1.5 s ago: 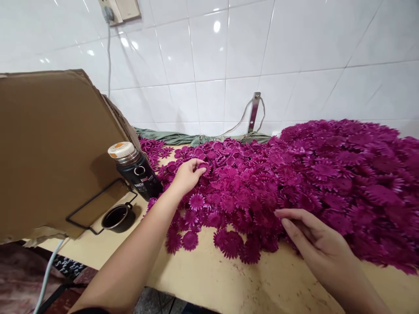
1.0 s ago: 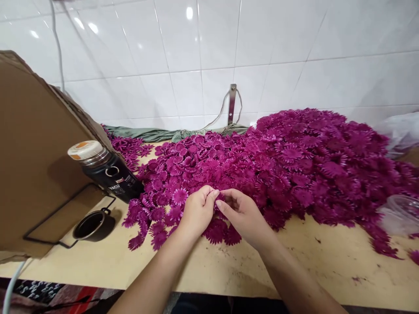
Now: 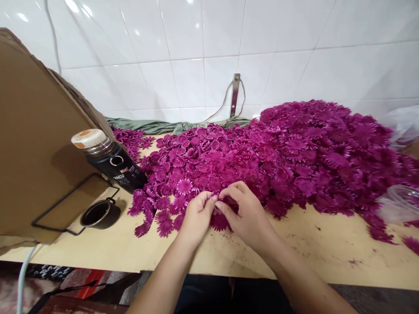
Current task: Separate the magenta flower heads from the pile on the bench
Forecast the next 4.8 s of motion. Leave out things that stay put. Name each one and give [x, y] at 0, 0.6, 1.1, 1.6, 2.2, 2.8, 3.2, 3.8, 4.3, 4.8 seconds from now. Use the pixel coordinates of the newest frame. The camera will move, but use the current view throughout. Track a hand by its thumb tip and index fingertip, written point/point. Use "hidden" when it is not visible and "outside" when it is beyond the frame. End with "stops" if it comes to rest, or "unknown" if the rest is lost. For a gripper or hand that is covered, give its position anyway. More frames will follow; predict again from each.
small stack of magenta flower heads: [217, 203] [205, 204] [211, 211] [210, 206] [204, 203] [211, 202] [209, 201] [210, 201] [209, 198] [209, 203]
left hand: [218, 197]/[217, 205] [206, 199]/[202, 210] [211, 201]/[203, 216] [213, 193]/[206, 209] [206, 196]/[196, 213] [216, 197]/[207, 209] [213, 197]/[207, 204] [217, 196]/[203, 211] [211, 198]/[203, 208] [211, 201]/[205, 214]
right hand: [222, 199]/[220, 201] [246, 156]/[253, 147] [253, 155]/[252, 156] [214, 204]/[215, 202] [241, 160]/[243, 148] [221, 185]/[219, 189] [239, 161]/[236, 159] [216, 190]/[217, 193] [230, 172]/[226, 168] [212, 194]/[213, 195]

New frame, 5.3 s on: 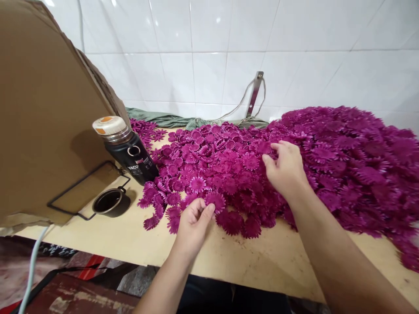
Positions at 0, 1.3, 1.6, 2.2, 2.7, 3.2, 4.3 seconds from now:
small stack of magenta flower heads: [215, 202] [222, 197] [222, 203] [229, 202] [224, 205] [222, 202] [209, 197]
magenta flower head: hidden hidden hidden hidden [237, 180] [228, 190] [228, 191]
left hand: [219, 203]/[208, 218] [222, 199]/[214, 213] [216, 208]/[212, 224] [222, 205]/[226, 205] [209, 202]/[215, 202] [210, 208]/[223, 202] [207, 208]/[216, 188]
right hand: [263, 155]/[262, 151] [232, 176]/[236, 182] [249, 157]/[250, 161] [223, 184]/[230, 188] [237, 171]/[243, 181] [226, 184]/[231, 192] [233, 183]/[236, 182]

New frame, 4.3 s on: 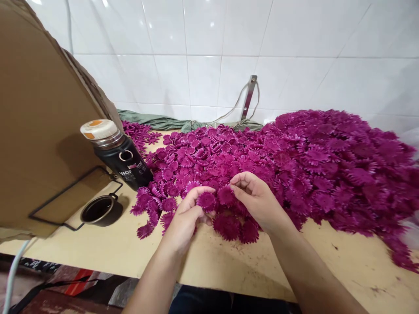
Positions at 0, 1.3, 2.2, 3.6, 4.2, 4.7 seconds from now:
small stack of magenta flower heads: [206, 201] [191, 197] [205, 203] [201, 196] [208, 202] [204, 205]
magenta flower head: [226, 195] [247, 173] [237, 182] hidden hidden hidden
left hand: [205, 213]/[213, 192] [199, 191]/[196, 195] [209, 194]/[213, 188] [208, 188]/[197, 206] [213, 200]/[199, 215] [207, 193]/[201, 211]
right hand: [230, 187]/[233, 185] [246, 173]/[248, 177] [238, 174]/[249, 190] [220, 173]/[219, 160] [231, 155]/[225, 159] [204, 207]/[202, 202]

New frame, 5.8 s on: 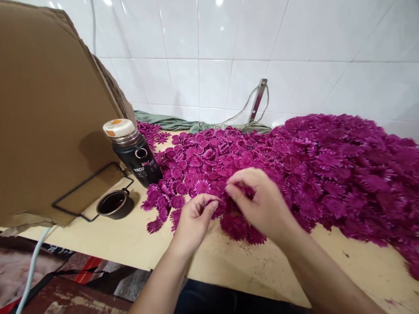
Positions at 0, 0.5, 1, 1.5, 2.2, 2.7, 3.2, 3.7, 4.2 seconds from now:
small stack of magenta flower heads: [216, 206] [219, 203] [211, 217] [217, 201] [215, 205] [218, 203] [214, 210] [215, 207] [205, 210]
left hand: [222, 200]/[220, 202] [228, 204]/[221, 208] [218, 207]/[211, 218] [222, 196]/[212, 212] [220, 198]/[213, 211] [222, 200]/[214, 214] [224, 205]/[217, 214] [220, 204]/[213, 214] [210, 207]/[198, 223]
right hand: [230, 186]/[227, 189] [229, 192]/[225, 198] [257, 155]/[254, 154] [220, 196]/[220, 202] [224, 189]/[221, 187] [226, 188]/[224, 194] [233, 180]/[231, 174] [226, 190]/[225, 198] [266, 158]/[266, 149]

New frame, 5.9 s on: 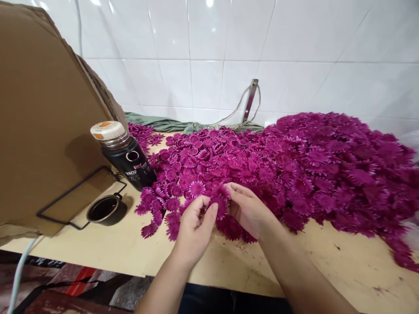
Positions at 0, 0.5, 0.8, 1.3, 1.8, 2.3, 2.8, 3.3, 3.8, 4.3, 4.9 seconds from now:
small stack of magenta flower heads: [218, 205] [205, 204] [210, 204] [208, 198] [202, 198] [206, 203] [209, 212] [209, 203] [203, 207] [203, 209] [207, 207]
left hand: [219, 204]/[214, 213] [207, 203]/[202, 213] [207, 204]/[207, 208] [208, 196]/[205, 202] [203, 194]/[202, 198] [209, 193]/[202, 210] [211, 204]/[210, 208] [213, 198]/[208, 210] [205, 202]/[206, 205] [206, 195]/[198, 214] [212, 201]/[201, 214]
right hand: [221, 188]/[224, 194] [224, 189]/[225, 194] [218, 188]/[231, 204] [223, 186]/[235, 206] [252, 172]/[259, 165] [206, 204]/[208, 206] [242, 169]/[242, 168] [211, 202]/[209, 206] [231, 175]/[229, 168] [206, 210]/[203, 211] [222, 192]/[219, 189]

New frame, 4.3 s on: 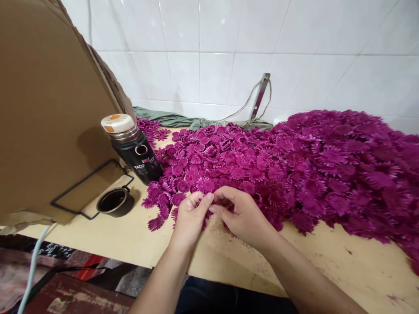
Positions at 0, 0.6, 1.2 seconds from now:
left hand: [215, 192]/[205, 209] [221, 198]/[209, 210] [214, 202]/[210, 207]
right hand: [215, 206]/[212, 207] [232, 189]/[229, 186] [272, 161]/[270, 162]

